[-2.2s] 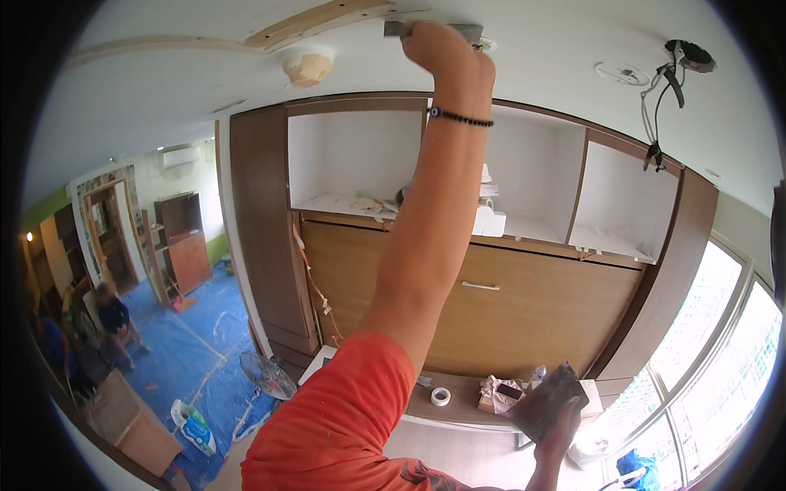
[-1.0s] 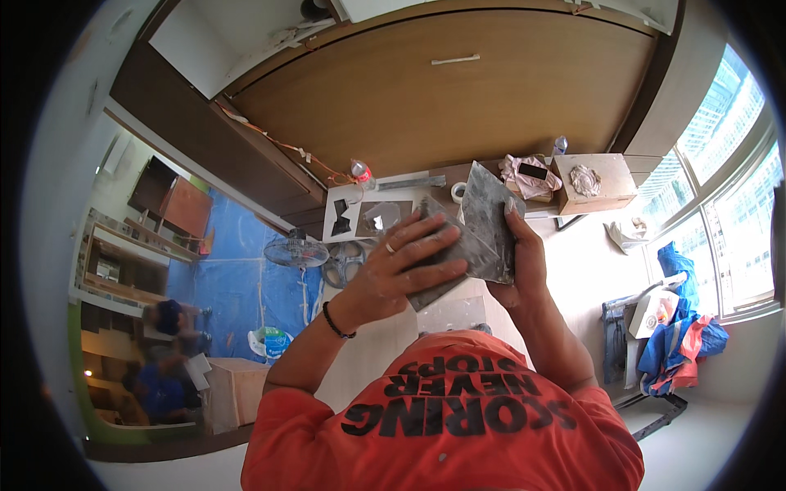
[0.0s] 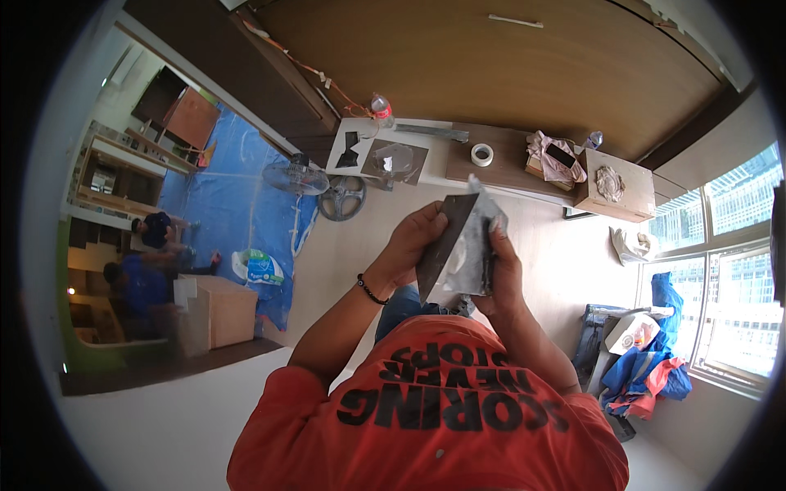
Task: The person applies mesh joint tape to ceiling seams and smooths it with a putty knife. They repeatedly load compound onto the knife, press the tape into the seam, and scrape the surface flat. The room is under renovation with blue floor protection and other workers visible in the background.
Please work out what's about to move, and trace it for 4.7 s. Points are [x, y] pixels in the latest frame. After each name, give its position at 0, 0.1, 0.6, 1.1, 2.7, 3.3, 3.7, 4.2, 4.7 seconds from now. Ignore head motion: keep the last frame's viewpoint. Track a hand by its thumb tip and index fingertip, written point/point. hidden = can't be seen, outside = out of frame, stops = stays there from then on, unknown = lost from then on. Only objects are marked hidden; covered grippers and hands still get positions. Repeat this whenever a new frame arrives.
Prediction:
grey metal scraper blade: [442, 243] [436, 267] [377, 275] [411, 281] [403, 255] [301, 153] [137, 103] hidden hidden
dark plaster-stained scraper blade: [473, 243] [498, 222] [444, 200] [423, 194] [409, 169] stops
roll of mesh joint tape: [481, 155] [481, 155] [481, 155] [481, 155] [451, 159] [293, 100] [116, 38] hidden hidden
left hand: [432, 213]/[450, 210] [429, 243]/[441, 238] [366, 272]/[373, 273] [406, 278]/[405, 281] [400, 255]/[397, 255] [307, 129]/[286, 111] [146, 69]/[121, 67] unknown
right hand: [503, 218]/[480, 210] [524, 214]/[503, 205] [483, 201]/[477, 198] [443, 192]/[447, 195] [454, 162]/[464, 150] [317, 112]/[315, 75] [146, 27]/[139, 1] unknown

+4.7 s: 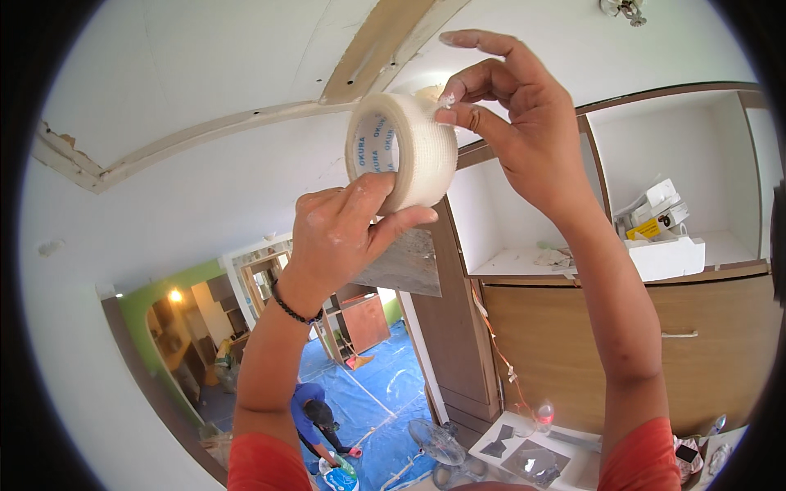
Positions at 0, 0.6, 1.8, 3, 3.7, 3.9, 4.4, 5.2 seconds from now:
grey metal scraper blade: [405, 260] [418, 201] [433, 129] [414, 245] [410, 220] [401, 216] [391, 195] [386, 159]
roll of mesh joint tape: [400, 152] [384, 116] [383, 63] [394, 128] [380, 131] [370, 145] [342, 137] [344, 113]
left hand: [420, 214]/[387, 186] [402, 118]/[373, 153] [388, 50]/[374, 106] [411, 161]/[385, 162] [401, 140]/[380, 164] [383, 143]/[369, 172] [369, 131]/[354, 167] [360, 103]/[352, 140]
right hand: [449, 114]/[447, 52] [491, 7]/outside outside [423, 15]/outside [423, 11]/outside [432, 6]/outside unknown

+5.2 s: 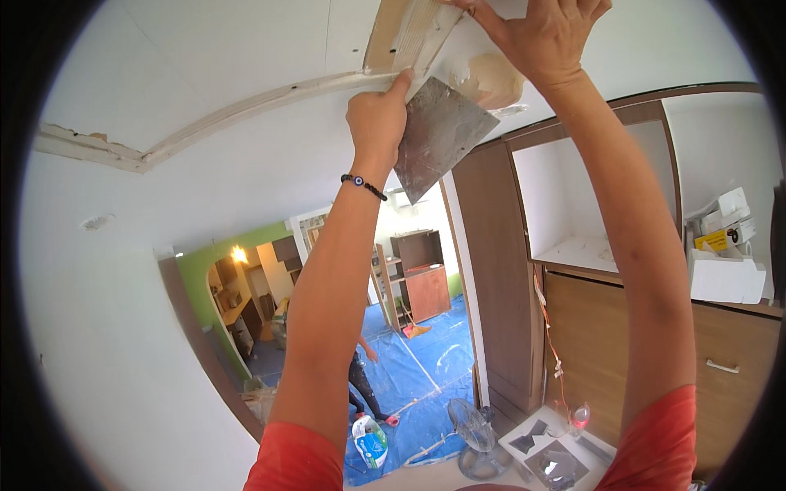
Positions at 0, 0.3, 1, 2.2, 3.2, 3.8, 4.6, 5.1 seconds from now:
grey metal scraper blade: [440, 135] [434, 140] [437, 137] [442, 148] [441, 143] [425, 221] [406, 429] outside
roll of mesh joint tape: [393, 86] [389, 91] [391, 91] [392, 102] [387, 97] [397, 154] [400, 359] [400, 381]
left hand: [409, 75]/[403, 114] [406, 79]/[402, 116] [404, 77]/[402, 116] [405, 90]/[407, 121] [397, 90]/[400, 120] [394, 139]/[398, 161] [413, 380]/[403, 364] outside
right hand: outside [451, 6]/outside [444, 13]/outside [439, 58]/[458, 1] [439, 59]/[458, 2] [500, 108]/[523, 89] [421, 378]/[419, 352] [406, 402]/[403, 392]

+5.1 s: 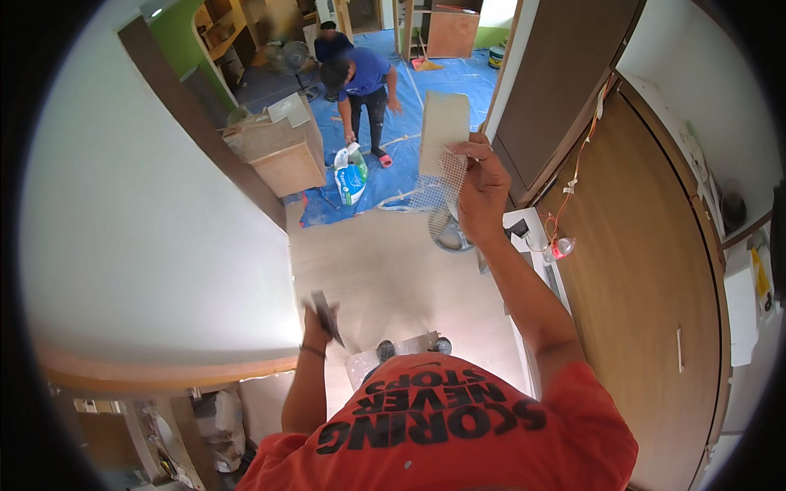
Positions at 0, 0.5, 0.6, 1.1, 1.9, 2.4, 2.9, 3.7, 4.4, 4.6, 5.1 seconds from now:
grey metal scraper blade: [327, 318] [312, 329] [304, 319] [324, 259] [396, 198] [425, 174] [468, 194] [499, 219] [463, 273] [455, 278] [457, 280]
roll of mesh joint tape: [445, 133] [442, 147] [442, 154] [464, 167] [497, 158] [512, 149] [536, 145] [532, 160] [485, 226] [479, 232] [479, 236]
left hand: [300, 299]/[332, 299] [285, 318]/[314, 318] [277, 303]/[309, 303] [308, 261]/[314, 252] [377, 207]/[372, 177] [402, 185]/[398, 155] [444, 198]/[443, 169] [493, 200]/[482, 183] [444, 249]/[450, 248] [433, 255]/[442, 252] [458, 266]/[451, 247]
right hand: [442, 168]/[445, 152] [500, 155]/[474, 145] [498, 157]/[473, 147] [488, 168]/[495, 139] [509, 176]/[551, 121] [511, 194]/[565, 121] [529, 186]/[590, 119] [510, 235]/[577, 157] [466, 295]/[521, 215] [462, 308]/[516, 222] [458, 315]/[517, 228]

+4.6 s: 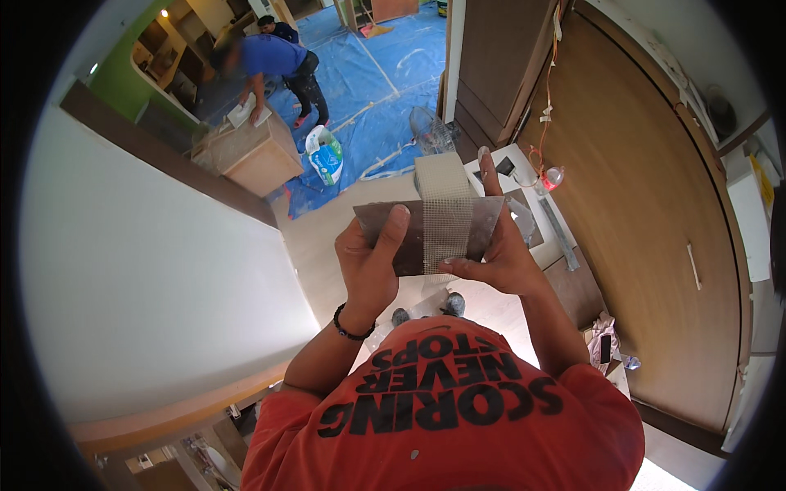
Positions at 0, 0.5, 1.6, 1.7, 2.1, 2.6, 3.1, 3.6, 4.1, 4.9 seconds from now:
grey metal scraper blade: [427, 233] [430, 234] [427, 263] [428, 262] [431, 263] [439, 278] [429, 264] [418, 266] [233, 247] [408, 281]
roll of mesh joint tape: [442, 177] [443, 181] [439, 218] [438, 217] [441, 219] [454, 233] [443, 223] [463, 240] [479, 254] [504, 261]
left hand: [395, 214]/[406, 208] [426, 220]/[415, 200] [400, 242]/[411, 230] [401, 240]/[412, 228] [406, 247]/[415, 235] [421, 264]/[431, 247] [416, 252]/[424, 236] [394, 250]/[407, 240] [232, 260]/[220, 249] [404, 260]/[414, 263]
right hand: [445, 264]/[482, 156] [442, 273]/[484, 163] [466, 305]/[466, 222] [467, 303]/[467, 220] [484, 292]/[472, 215] [488, 305]/[469, 236] [465, 304]/[459, 230] [452, 309]/[444, 245] [475, 286]/[485, 226] [501, 258]/[503, 252]

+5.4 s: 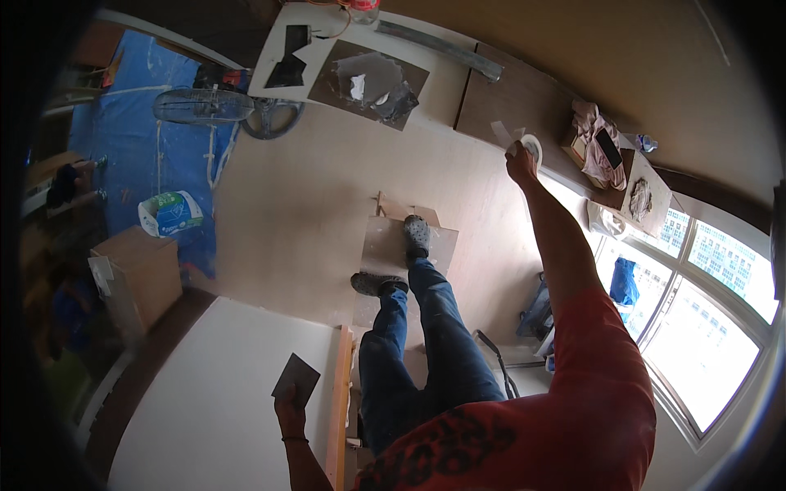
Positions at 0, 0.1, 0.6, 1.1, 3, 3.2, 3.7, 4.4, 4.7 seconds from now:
grey metal scraper blade: [296, 381] [299, 378] [307, 293] [344, 106] hidden hidden hidden hidden hidden
roll of mesh joint tape: [528, 153] [524, 136] [514, 127] stops
left hand: [292, 386]/[290, 378] [298, 384]/[293, 375] [309, 294]/[299, 291] [346, 116]/[350, 101] unknown
right hand: [506, 153]/[514, 140] [508, 142]/[510, 129] [497, 146]/[503, 139] [497, 264]/[498, 260] unknown

